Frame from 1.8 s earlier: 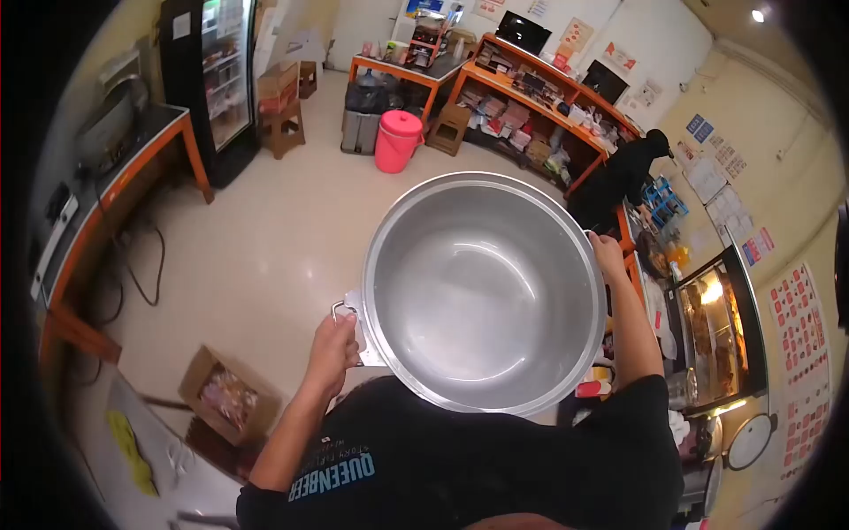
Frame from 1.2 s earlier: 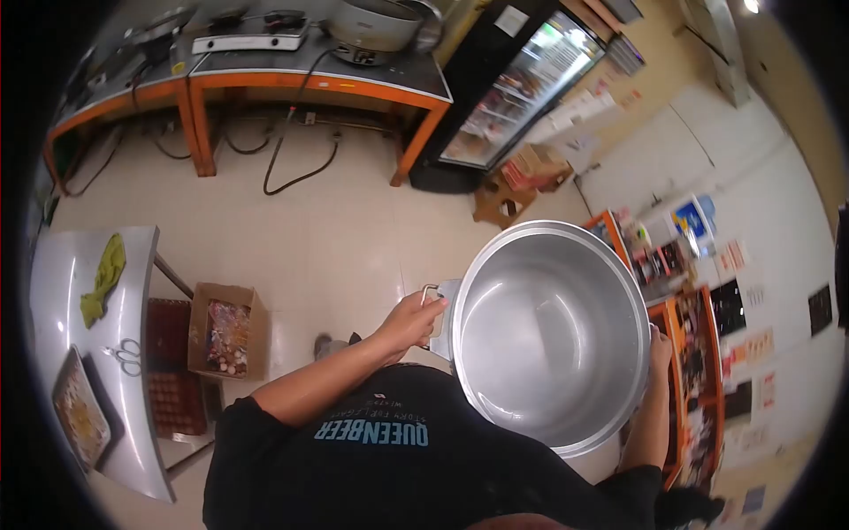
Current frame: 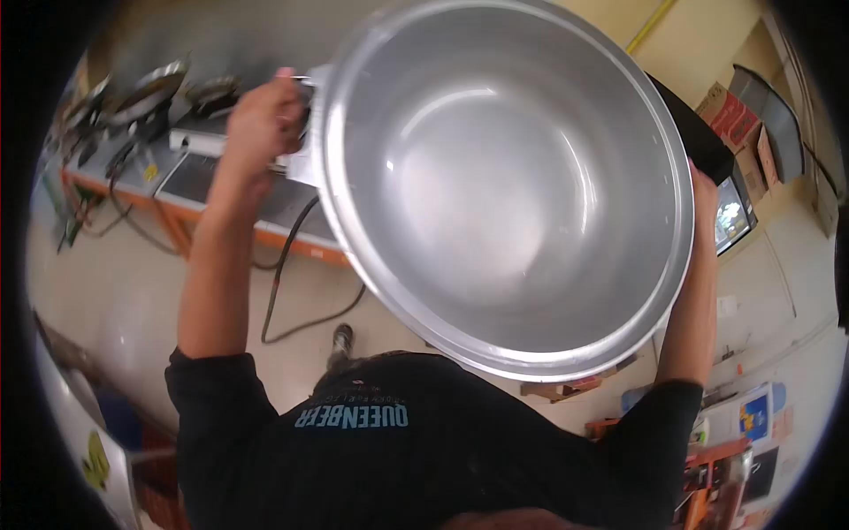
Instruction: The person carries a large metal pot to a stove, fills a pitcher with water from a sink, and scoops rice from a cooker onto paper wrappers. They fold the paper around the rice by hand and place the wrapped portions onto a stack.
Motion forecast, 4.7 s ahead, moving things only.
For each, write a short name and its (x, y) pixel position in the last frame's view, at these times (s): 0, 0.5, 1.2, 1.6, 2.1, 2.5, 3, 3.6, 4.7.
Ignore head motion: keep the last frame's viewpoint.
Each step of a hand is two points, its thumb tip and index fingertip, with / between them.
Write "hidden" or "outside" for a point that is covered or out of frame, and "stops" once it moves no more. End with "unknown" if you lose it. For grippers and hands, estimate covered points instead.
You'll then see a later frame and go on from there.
large metal pot: (504, 185) (427, 60) (415, 112) (404, 122) (405, 124) (416, 122) (416, 122) hidden hidden
left hand: (287, 74)/(284, 110) outside/(318, 9) (340, 57)/(338, 65) (332, 72)/(329, 80) (338, 74)/(334, 84) (320, 43)/(316, 47) (488, 322)/(488, 322) (553, 448)/(553, 442) outside
right hand: (683, 163)/(675, 174) (573, 64)/(565, 70) (518, 112)/(514, 118) (504, 126)/(501, 130) (503, 131)/(497, 138) (510, 217)/(497, 224) (423, 511)/(417, 513) outside outside

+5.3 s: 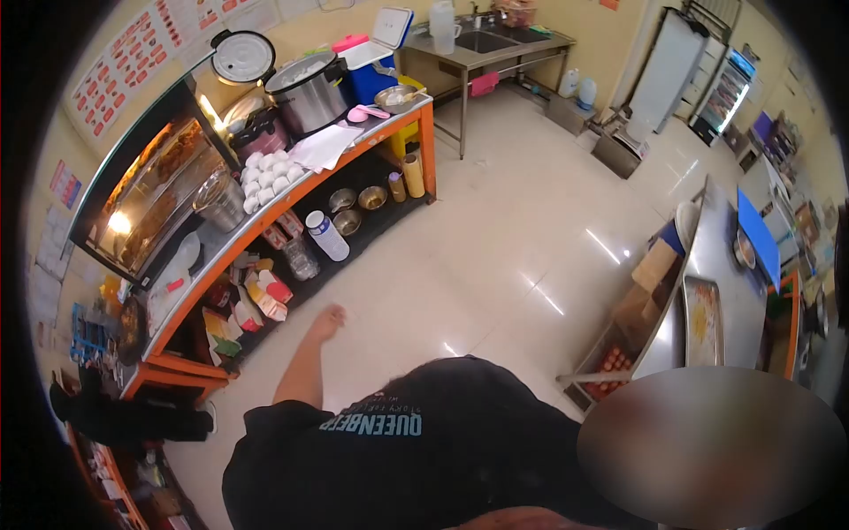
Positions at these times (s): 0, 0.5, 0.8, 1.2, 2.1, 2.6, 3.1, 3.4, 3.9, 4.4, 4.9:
clear plastic pitcher: (638, 131) (638, 131) (638, 131) (638, 131) (638, 131) (638, 130) (643, 142) (652, 125) (582, 39) (519, 41) (517, 55)
left hand: (339, 314)/(341, 315) (383, 281)/(381, 287) (430, 135)/(428, 139) (479, 126)/(479, 127) (537, 43)/(536, 45) (535, 77)/(533, 81) (544, 59)/(540, 62) (528, 69)/(527, 73) (512, 77)/(510, 81) (517, 99)/(518, 102) (521, 27)/(517, 24)
right hand: (529, 424)/(534, 424) (556, 181)/(558, 179) (557, 278)/(562, 289) (596, 208)/(599, 214) (628, 114)/(633, 116) (640, 111)/(642, 110) (641, 124)/(642, 126) (652, 107)/(653, 108) (585, 29)/(585, 27) (533, 30)/(530, 30) (531, 33)/(529, 33)

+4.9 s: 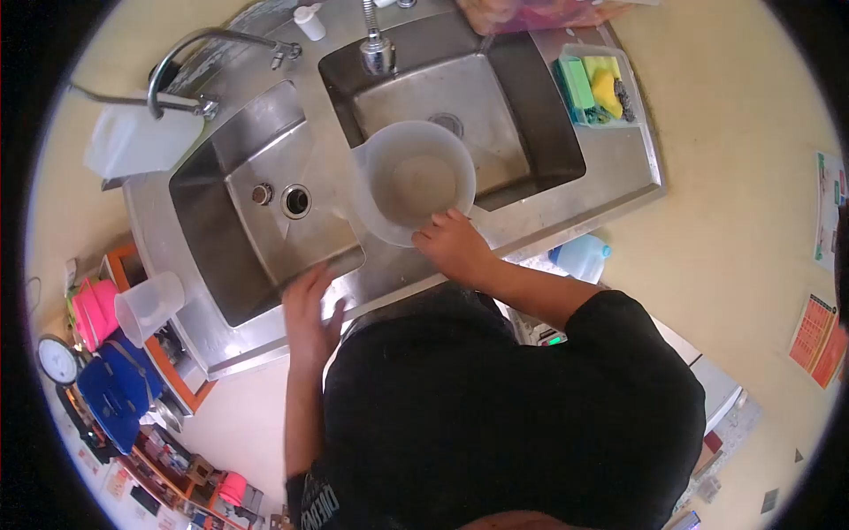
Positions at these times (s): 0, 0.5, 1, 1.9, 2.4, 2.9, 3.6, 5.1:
clear plastic pitcher: (414, 183) (421, 196) (423, 195) (424, 195) (425, 195) (422, 186) (421, 183) (399, 224)
metal sink drain plug: (447, 126) (447, 126) (447, 126) (444, 130) (451, 136) (504, 155) (504, 155) hidden
left hand: (341, 301)/(330, 274) (418, 249)/(424, 241) (418, 240)/(420, 236) (418, 243)/(418, 239) (417, 246)/(418, 243) (414, 243)/(416, 233) (421, 253)/(418, 228) (362, 452)/(370, 451)
right hand: (430, 250)/(425, 243) (459, 144)/(458, 135) (433, 157)/(444, 142) (451, 149)/(448, 143) (457, 128)/(456, 125) (465, 102)/(459, 90) outside/(357, 2) (283, 376)/(292, 367)

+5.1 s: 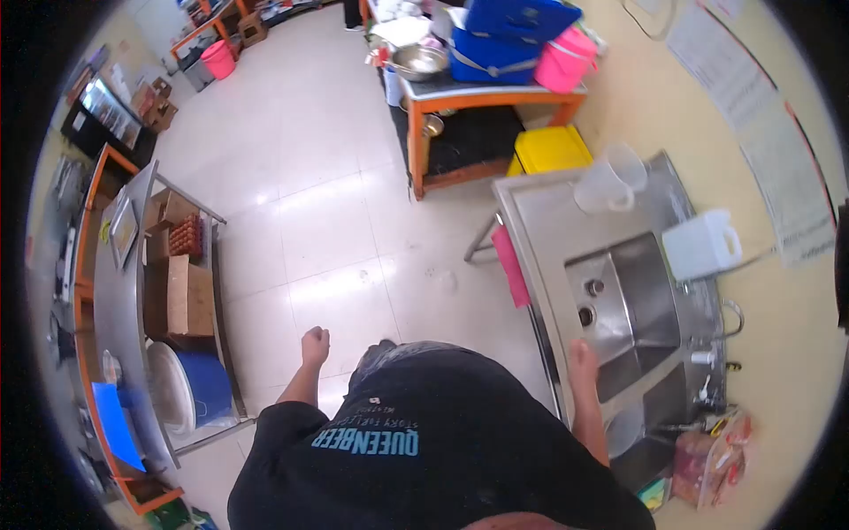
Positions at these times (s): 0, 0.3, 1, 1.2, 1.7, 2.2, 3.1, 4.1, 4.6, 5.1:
pink rice scoop: hidden hidden (423, 40) (423, 40) (422, 37) outside (477, 3) outside (457, 3) outside
left hand: (326, 330)/(324, 339) (308, 275)/(309, 276) (246, 267)/(242, 274) (250, 207)/(247, 211) (259, 72)/(254, 79) (334, 35)/(338, 47) (353, 48)/(352, 56) (352, 45)/(349, 52) (344, 52)/(341, 60) (342, 56)/(342, 65)
right hand: (577, 345)/(572, 351) (497, 338)/(509, 319) (327, 49)/(333, 47) (365, 38)/(378, 32) (420, 43)/(438, 33) outside outside outside outside outside

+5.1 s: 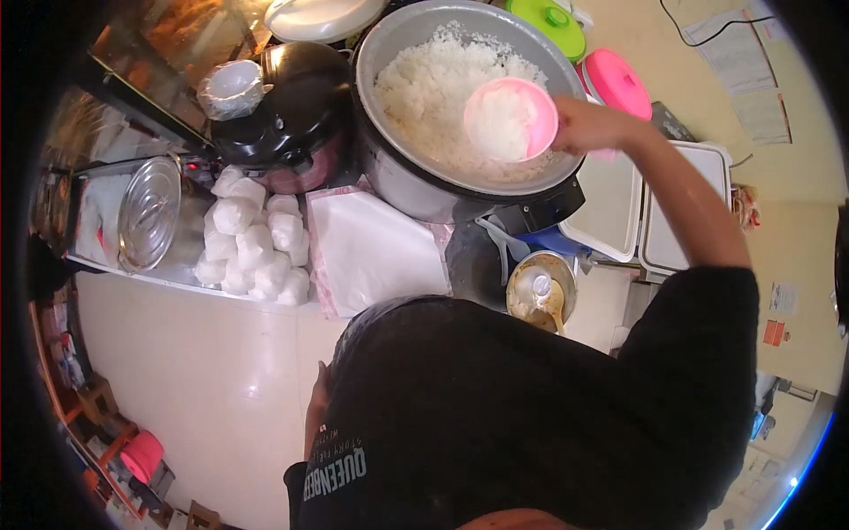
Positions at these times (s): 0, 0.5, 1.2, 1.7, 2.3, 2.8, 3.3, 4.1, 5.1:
pink rice scoop: (511, 121) (407, 245) (370, 254) (475, 255) (475, 248) (475, 248) (475, 248) hidden hidden
paper rice wrapper: (378, 249) (378, 249) (378, 249) (378, 249) (376, 254) (375, 257) (341, 258) (341, 258) hidden
portion of white rice: (501, 123) (380, 247) (375, 258) (372, 263) (372, 263) (372, 263) (372, 263) hidden hidden
left hand: (332, 372)/(336, 365) (312, 352)/(314, 342) (347, 331)/(351, 310) (344, 320)/(345, 313) (345, 300)/(342, 293) (355, 315)/(353, 305) (284, 374)/(287, 381) (309, 480)/(308, 477) (187, 472)/(194, 471)
right hand: (540, 148)/(532, 142) (421, 272)/(414, 243) (389, 277)/(381, 242) (469, 283)/(489, 254) (417, 308)/(416, 300) (419, 303)/(419, 291) (382, 317)/(384, 311) (285, 351)/(283, 338) (105, 392)/(104, 384)

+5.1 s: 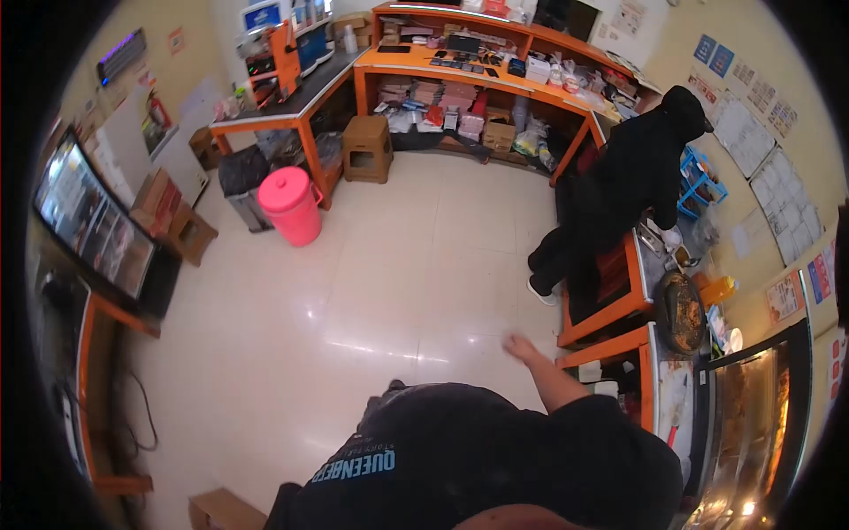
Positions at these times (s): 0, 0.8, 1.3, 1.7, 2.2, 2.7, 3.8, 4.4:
white tissue: hidden hidden hidden hidden hidden hidden (509, 12) (492, 7)
left hand: (352, 440)/(345, 438) (359, 237)/(356, 242) (368, 123)/(368, 125) (415, 63)/(414, 64) (439, 7)/(437, 6) (450, 5)/(445, 6) (487, 10)/(489, 5) (485, 1)/(489, 3)
right hand: (503, 347)/(505, 340) (489, 132)/(491, 131) (489, 192)/(495, 201) (500, 152)/(505, 160) (506, 42)/(507, 44) (519, 15)/(518, 14) (511, 14)/(510, 11) (492, 10)/(493, 10)

